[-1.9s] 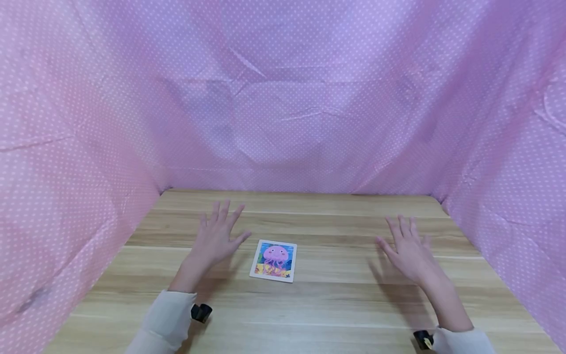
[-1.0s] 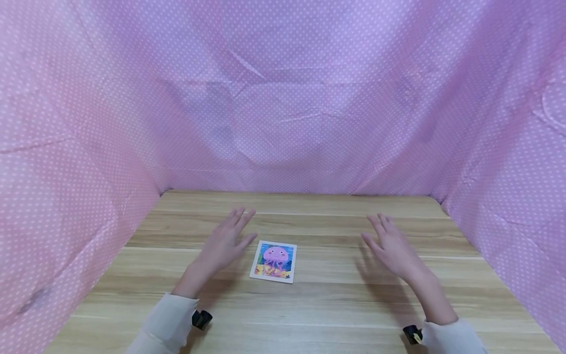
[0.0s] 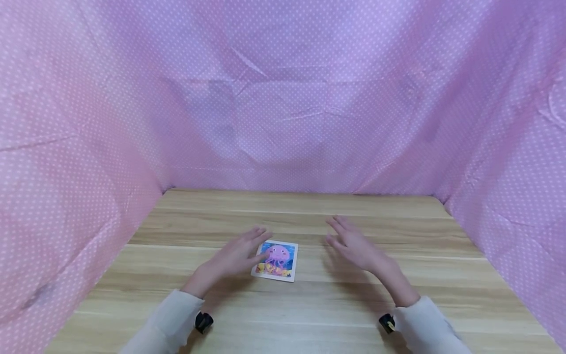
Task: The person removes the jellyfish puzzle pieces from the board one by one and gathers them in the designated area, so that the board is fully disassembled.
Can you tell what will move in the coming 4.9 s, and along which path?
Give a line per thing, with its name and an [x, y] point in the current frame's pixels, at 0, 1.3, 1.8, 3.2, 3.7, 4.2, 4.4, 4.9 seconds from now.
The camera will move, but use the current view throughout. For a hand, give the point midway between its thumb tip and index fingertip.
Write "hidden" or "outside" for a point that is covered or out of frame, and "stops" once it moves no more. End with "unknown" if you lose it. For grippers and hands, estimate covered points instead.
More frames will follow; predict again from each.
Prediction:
left hand: [268, 246] [268, 267] [269, 272] [269, 273] [269, 278] [264, 282] stops
right hand: [325, 229] [286, 240] [280, 241] [267, 245] [263, 247] [258, 246] stops

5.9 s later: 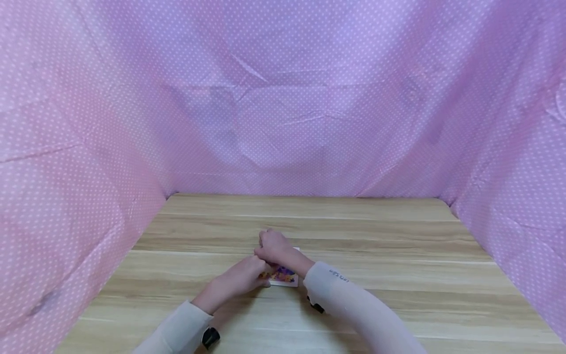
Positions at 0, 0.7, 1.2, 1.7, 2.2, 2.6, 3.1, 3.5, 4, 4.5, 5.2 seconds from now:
light blue corner puzzle piece with pink tab: hidden [268, 252] [267, 252] [272, 249] [288, 245] [308, 246] [322, 251] stops
right hand: [258, 252] [265, 253] [266, 254] [269, 251] [287, 245] [308, 244] [323, 249] [322, 250] [322, 249] [307, 239] [277, 247]

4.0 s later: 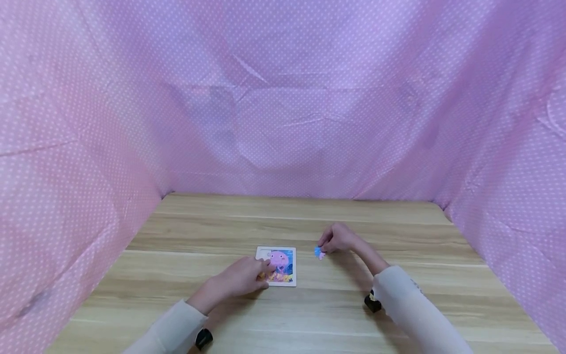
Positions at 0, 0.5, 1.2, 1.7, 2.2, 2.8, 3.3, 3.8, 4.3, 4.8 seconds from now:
pink puzzle piece with jellyfish eyes: [277, 255] [277, 255] [277, 255] [277, 255] [276, 254] [275, 254] [272, 254] [273, 254] [276, 253] [287, 239]
right hand: [320, 250] [305, 240] [275, 247] [265, 258] [266, 258] [265, 257] [268, 258] [270, 258] [273, 257] [283, 242]

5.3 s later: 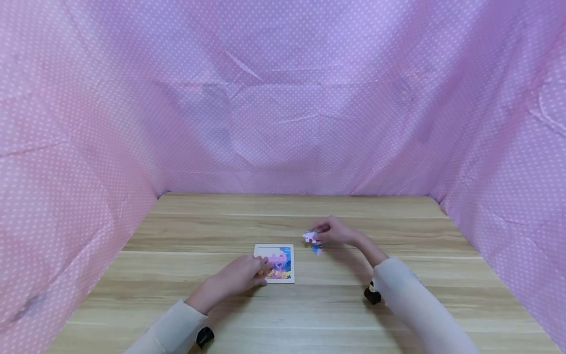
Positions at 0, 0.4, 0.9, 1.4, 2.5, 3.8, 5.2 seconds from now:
pink puzzle piece with jellyfish eyes: [310, 237] [323, 238] [333, 247] [334, 249] hidden [335, 250] [335, 250]
right hand: [310, 237] [325, 239] [335, 248] [337, 248] [283, 248] [279, 253] [278, 251]

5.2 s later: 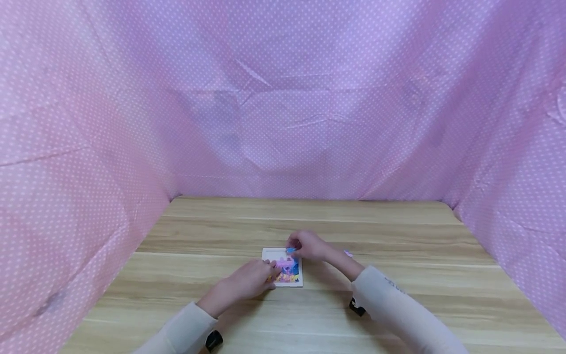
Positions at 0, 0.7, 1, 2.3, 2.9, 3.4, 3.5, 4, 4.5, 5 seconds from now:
blue corner puzzle piece with pink patch: [291, 252] [302, 249] [307, 250] [362, 253] stops
right hand: [287, 255] [299, 247] [308, 247] [364, 252] [363, 250] [341, 245] [336, 245] [311, 248] [293, 258] [290, 267]

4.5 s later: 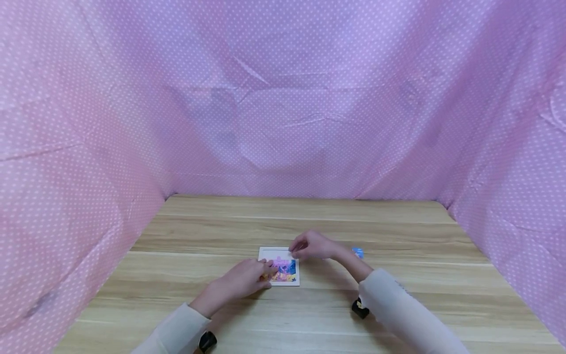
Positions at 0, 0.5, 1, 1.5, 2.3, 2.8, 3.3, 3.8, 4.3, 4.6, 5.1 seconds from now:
pink and dark blue edge puzzle piece: [290, 266] [290, 266] [290, 265] [290, 263] [301, 259] [329, 257] [359, 260] [358, 269] stops
right hand: [290, 257] [287, 266] [286, 268] [287, 266] [300, 257] [331, 257] [361, 260] [361, 270] [359, 270] [359, 270] [350, 263]

